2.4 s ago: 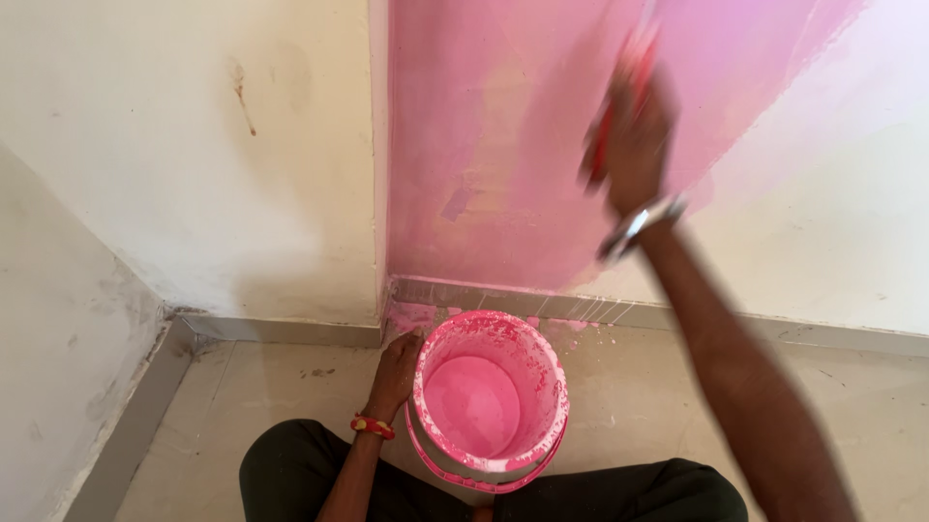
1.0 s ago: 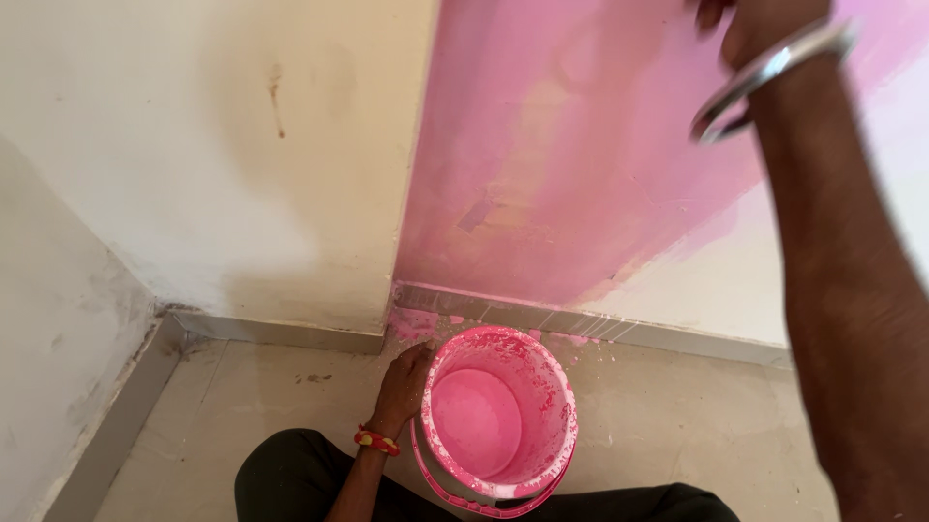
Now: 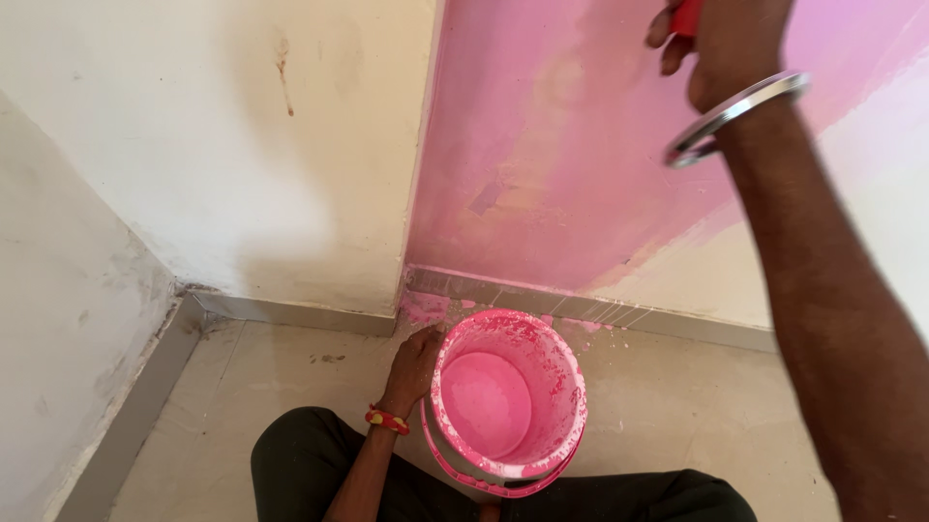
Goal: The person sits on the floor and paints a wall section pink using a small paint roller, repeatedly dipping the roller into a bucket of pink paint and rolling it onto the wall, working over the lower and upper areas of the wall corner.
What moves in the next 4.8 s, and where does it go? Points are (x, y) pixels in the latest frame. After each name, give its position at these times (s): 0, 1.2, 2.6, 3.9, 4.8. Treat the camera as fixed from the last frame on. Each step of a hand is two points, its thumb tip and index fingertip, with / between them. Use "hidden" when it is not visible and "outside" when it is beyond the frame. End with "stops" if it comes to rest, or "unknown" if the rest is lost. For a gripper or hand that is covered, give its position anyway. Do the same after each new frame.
small paint roller with red handle: (687, 15) (763, 69) (629, 268) (781, 104) (793, 89)
left hand: (439, 330)/(443, 341) (417, 328)/(419, 331) (483, 307)/(470, 298) (778, 151)/(745, 165) (791, 138)/(757, 130)
right hand: outside (741, 107)/(715, 126) (618, 310)/(619, 304) (550, 393)/(553, 374) (560, 390)/(541, 394)

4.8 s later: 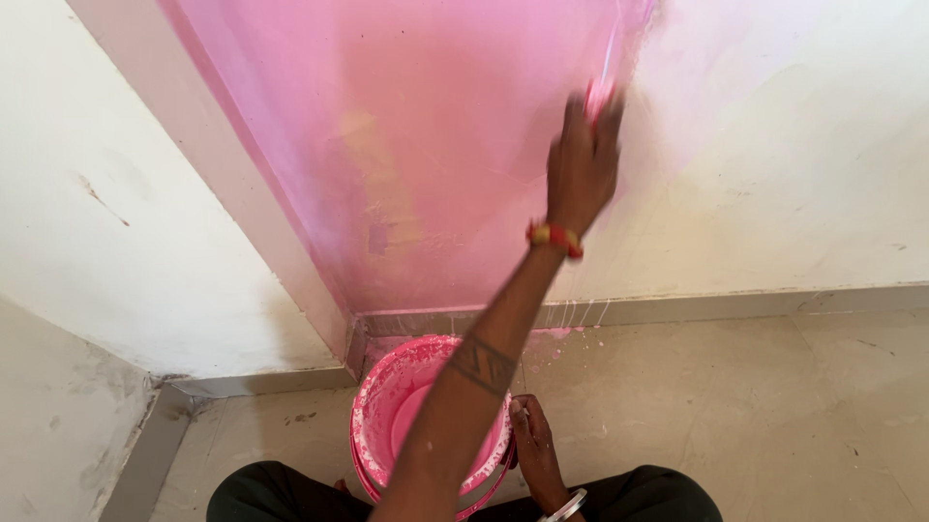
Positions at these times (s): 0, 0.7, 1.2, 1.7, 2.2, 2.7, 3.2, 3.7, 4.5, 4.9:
small paint roller with red handle: (605, 65) (602, 25) (560, 237) (575, 49) (530, 228) (517, 214) (503, 199) (468, 22) (417, 38) (418, 128)
left hand: (617, 109)/(599, 109) (618, 20)/(603, 39) (572, 257)/(564, 257) (592, 55)/(576, 61) (538, 249)/(538, 256) (576, 10)/(572, 38) (509, 223)/(510, 234) (484, 48)/(486, 55) (434, 39)/(444, 73) (431, 171)/(443, 180)
right hand: (518, 404)/(505, 412) (518, 403)/(501, 413) (522, 415)/(515, 392) (522, 405)/(503, 412) (525, 407)/(508, 408) (529, 403)/(514, 409) stops

